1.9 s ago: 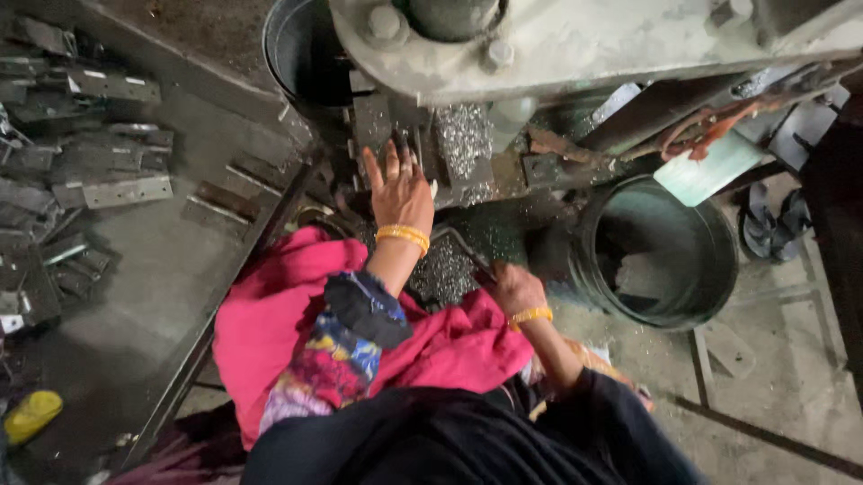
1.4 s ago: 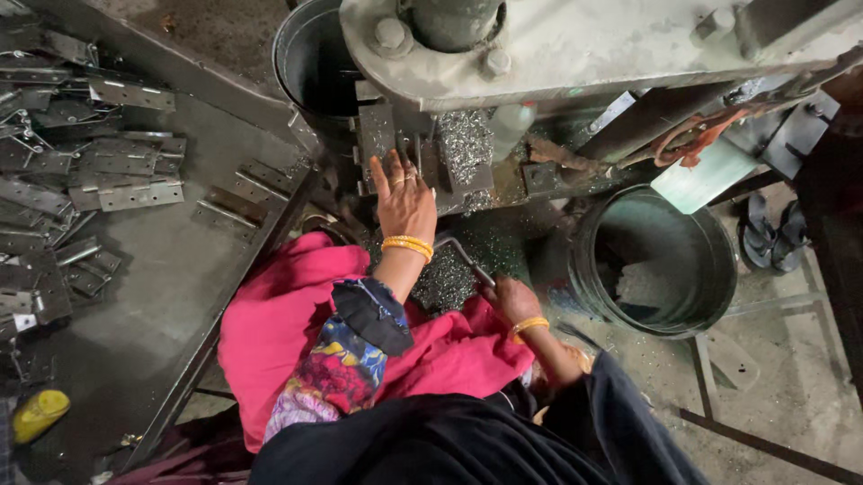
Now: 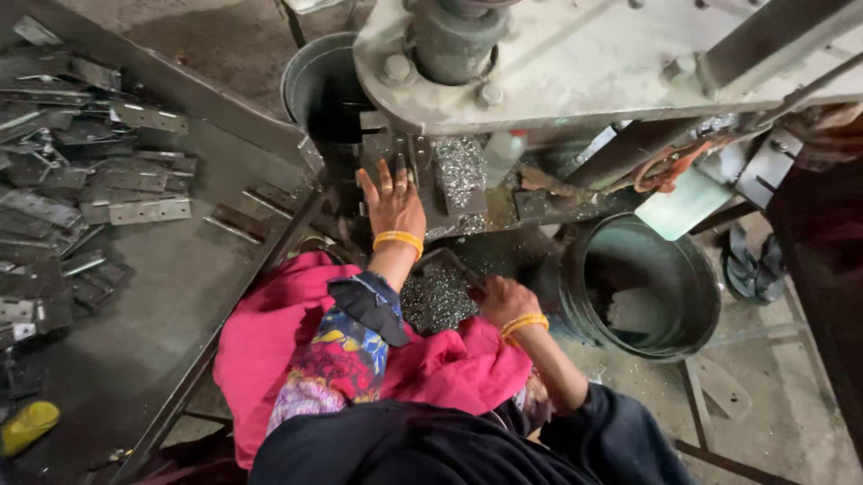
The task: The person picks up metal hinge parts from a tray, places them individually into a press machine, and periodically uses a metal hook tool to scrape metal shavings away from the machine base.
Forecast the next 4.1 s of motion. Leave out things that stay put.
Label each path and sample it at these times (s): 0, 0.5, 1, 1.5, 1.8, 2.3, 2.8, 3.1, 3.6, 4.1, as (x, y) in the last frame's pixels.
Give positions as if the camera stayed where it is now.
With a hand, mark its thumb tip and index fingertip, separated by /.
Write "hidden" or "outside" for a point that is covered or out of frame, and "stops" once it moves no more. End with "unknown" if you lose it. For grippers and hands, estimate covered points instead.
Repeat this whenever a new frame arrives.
bent metal rod handle: (462, 267) (462, 275) (465, 282) (472, 264) (479, 264) (477, 268) (472, 267) (465, 262) (459, 249) (460, 264)
dark metal hinge: (405, 159) (404, 159) (388, 154) hidden hidden hidden hidden hidden hidden hidden
dark metal hinge: (271, 199) (271, 199) (271, 199) (261, 209) (255, 215) (260, 223) (264, 228) (258, 225) (390, 189) (401, 188)
left hand: (411, 198)/(408, 174) (411, 194)/(407, 170) (413, 185)/(407, 161) (256, 223)/(230, 205) (266, 207)/(230, 195) (241, 200)/(212, 200) (271, 229)/(255, 224) (260, 239)/(247, 230) (394, 201)/(383, 181) (418, 215)/(414, 216)
right hand: (470, 289)/(489, 289) (466, 294)/(488, 298) (469, 304)/(486, 307) (486, 259)/(504, 251) (500, 261)/(507, 245) (496, 260)/(507, 246) (490, 262)/(506, 252) (487, 257)/(498, 257) (482, 246)/(493, 245) (483, 284)/(493, 274)

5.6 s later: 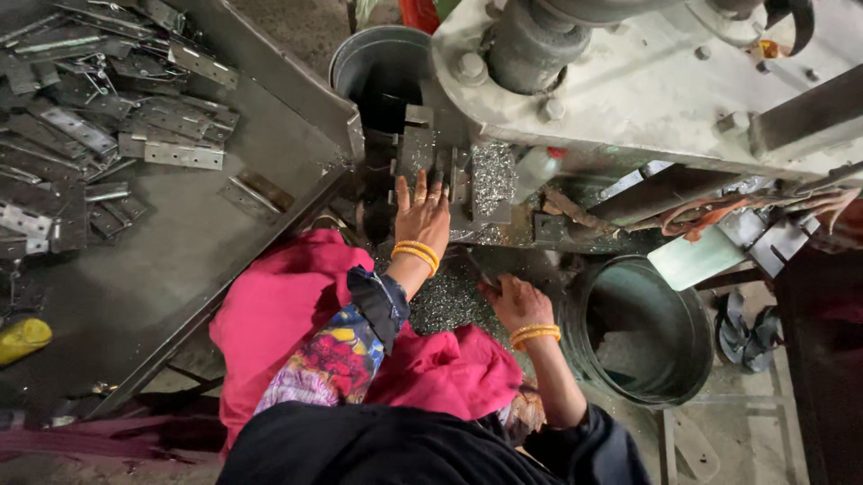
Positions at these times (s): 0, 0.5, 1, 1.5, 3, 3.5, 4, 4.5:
bent metal rod handle: (481, 272) (477, 283) (477, 278) (494, 296) (479, 292) stops
dark metal hinge: (440, 172) (436, 167) (439, 155) (434, 188) (443, 177) (447, 169) (447, 159) (443, 152)
left hand: (443, 209)/(444, 188) (442, 198)/(443, 174) (449, 187)/(449, 165) (449, 226)/(444, 197) (460, 211)/(446, 181) (459, 205)/(449, 180) (446, 197)/(448, 169) (452, 188)/(445, 166)
right hand: (482, 296)/(501, 298) (483, 300)/(501, 304) (479, 305)/(495, 307) (502, 309)/(513, 293) (485, 316)/(499, 318) stops

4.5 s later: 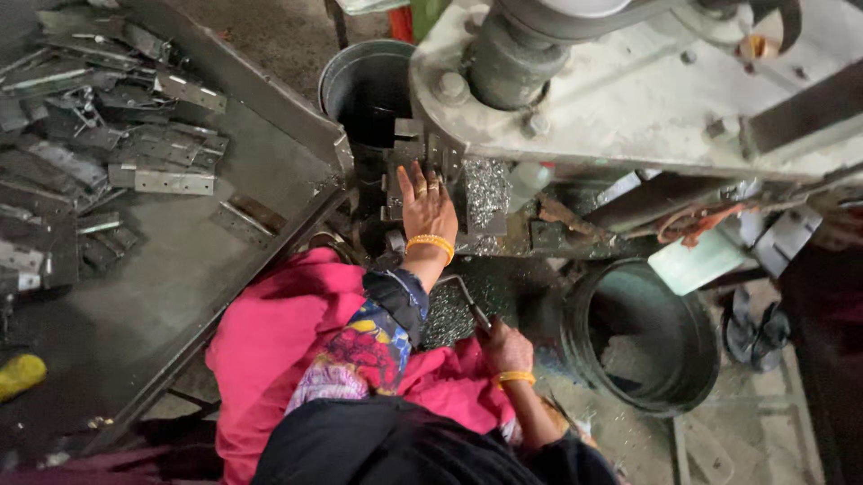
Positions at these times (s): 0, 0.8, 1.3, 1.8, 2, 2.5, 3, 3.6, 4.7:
bent metal rod handle: (471, 303) (477, 288) (479, 285) (486, 267) (490, 271) (481, 270) (480, 300) (480, 299) (477, 289)
dark metal hinge: (249, 218) (240, 205) (267, 213) (399, 199) (433, 212) (438, 211) (444, 192) stops
left hand: (444, 200)/(437, 178) (250, 203)/(218, 191) (281, 215)/(267, 207) (418, 215)/(405, 188) (438, 234)/(434, 203) (444, 233)/(438, 210) (460, 223)/(444, 199) (458, 226)/(441, 206) (444, 229)/(437, 220)
right hand: (476, 328)/(493, 329) (495, 286)/(513, 284) (502, 286)/(511, 283) (502, 275)/(511, 283) (499, 278)/(512, 282) (491, 290)/(509, 281) (485, 326)/(501, 328) (482, 321)/(495, 322) (484, 311)/(500, 308)

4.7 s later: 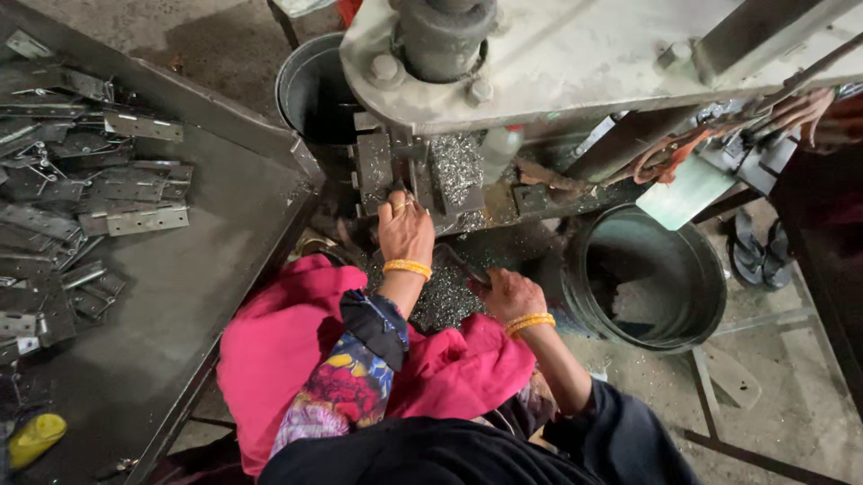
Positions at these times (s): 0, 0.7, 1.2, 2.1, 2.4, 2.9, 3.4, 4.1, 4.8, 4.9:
dark metal hinge: (407, 182) (405, 170) (402, 163) (417, 214) (430, 165) (415, 190) (411, 176) (412, 173) (405, 157) (406, 154)
left hand: (418, 214)/(410, 207) (416, 199)/(411, 181) (412, 196)/(405, 175) (430, 239)/(429, 228) (448, 187)/(444, 175) (422, 220)/(415, 210) (427, 197)/(422, 193) (415, 201)/(412, 185) (410, 183)/(404, 163) (413, 190)/(409, 170)
right hand: (476, 286)/(493, 280) (472, 302)/(493, 302) (471, 302)/(490, 299) (478, 278)/(497, 269) (480, 277)/(497, 268) (474, 281)/(494, 272) (477, 302)/(493, 304) (482, 292)/(498, 290) (476, 301)/(494, 303) (475, 300)/(491, 301)

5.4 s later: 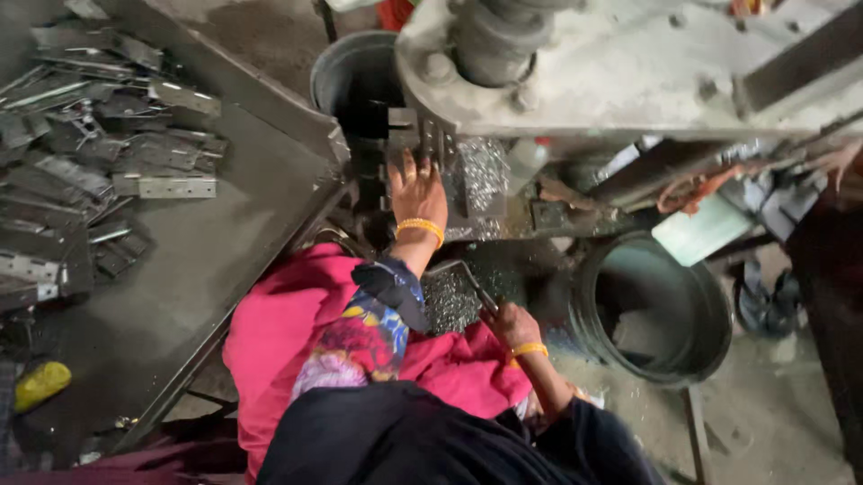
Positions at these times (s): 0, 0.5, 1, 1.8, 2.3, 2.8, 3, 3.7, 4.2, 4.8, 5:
small bunch of metal hinges: (173, 187) (173, 187) (197, 175) (261, 237) (259, 224) stops
perforated steel hinge: hidden hidden hidden hidden hidden (228, 233) (264, 231) (436, 214) (431, 208) (426, 192) (424, 190)
left hand: (433, 178)/(430, 158) (232, 206)/(235, 204) (186, 179)/(179, 150) (258, 250)/(243, 223) (236, 265)/(236, 264) (221, 255)/(217, 241) (253, 237)/(240, 229) (426, 227)/(422, 203) (436, 247)/(424, 239) (443, 220)/(426, 195) (439, 228)/(425, 207)
right hand: (480, 312)/(499, 317) (496, 267)/(512, 259) (508, 273)/(519, 259) (492, 283)/(506, 275) (500, 305)/(508, 287) (502, 305)/(509, 290) (500, 304)/(508, 290) (499, 299)/(511, 282) (484, 299)/(497, 288) (477, 318)/(496, 323) (480, 312)/(499, 315)

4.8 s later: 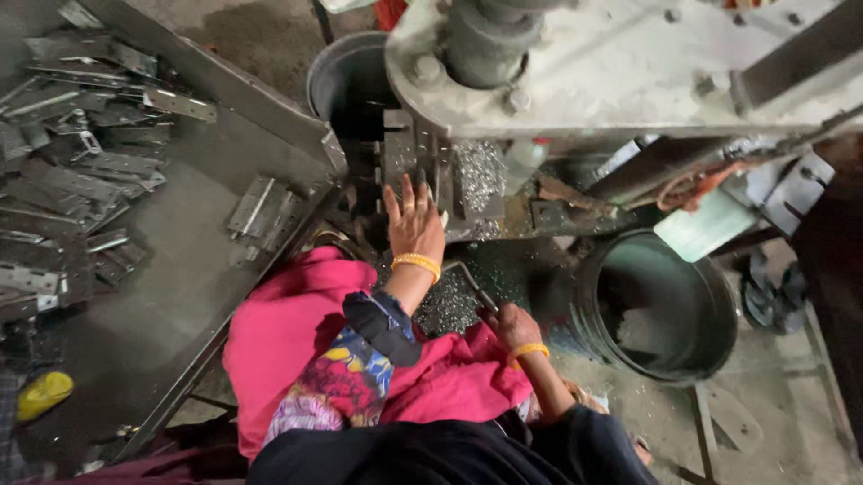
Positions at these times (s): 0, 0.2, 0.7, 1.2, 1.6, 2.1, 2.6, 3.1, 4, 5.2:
bent metal rod handle: (476, 288) (477, 284) (473, 273) (470, 277) (472, 271) (470, 276) (475, 275) (478, 264) (473, 287) (469, 275)
perforated steel hinge: (427, 186) (426, 184) (427, 175) (424, 173) (421, 161) (420, 158) (422, 168) (453, 171) (425, 180) (421, 166)
left hand: (446, 213)/(428, 189) (442, 221)/(428, 201) (432, 207)/(428, 191) (428, 198)/(425, 174) (424, 195)/(422, 173) (425, 190)/(424, 166) (440, 202)/(422, 173) (465, 202)/(463, 186) (447, 210)/(425, 184) (426, 197)/(423, 178)
right hand: (482, 310)/(501, 316) (484, 304)/(503, 308) (480, 294)/(500, 295) (486, 299)/(501, 302) (482, 294)/(499, 294) (484, 298)/(501, 299) (486, 296)/(501, 290) (483, 269)/(500, 258) (481, 315)/(500, 315) (482, 297)/(502, 302)

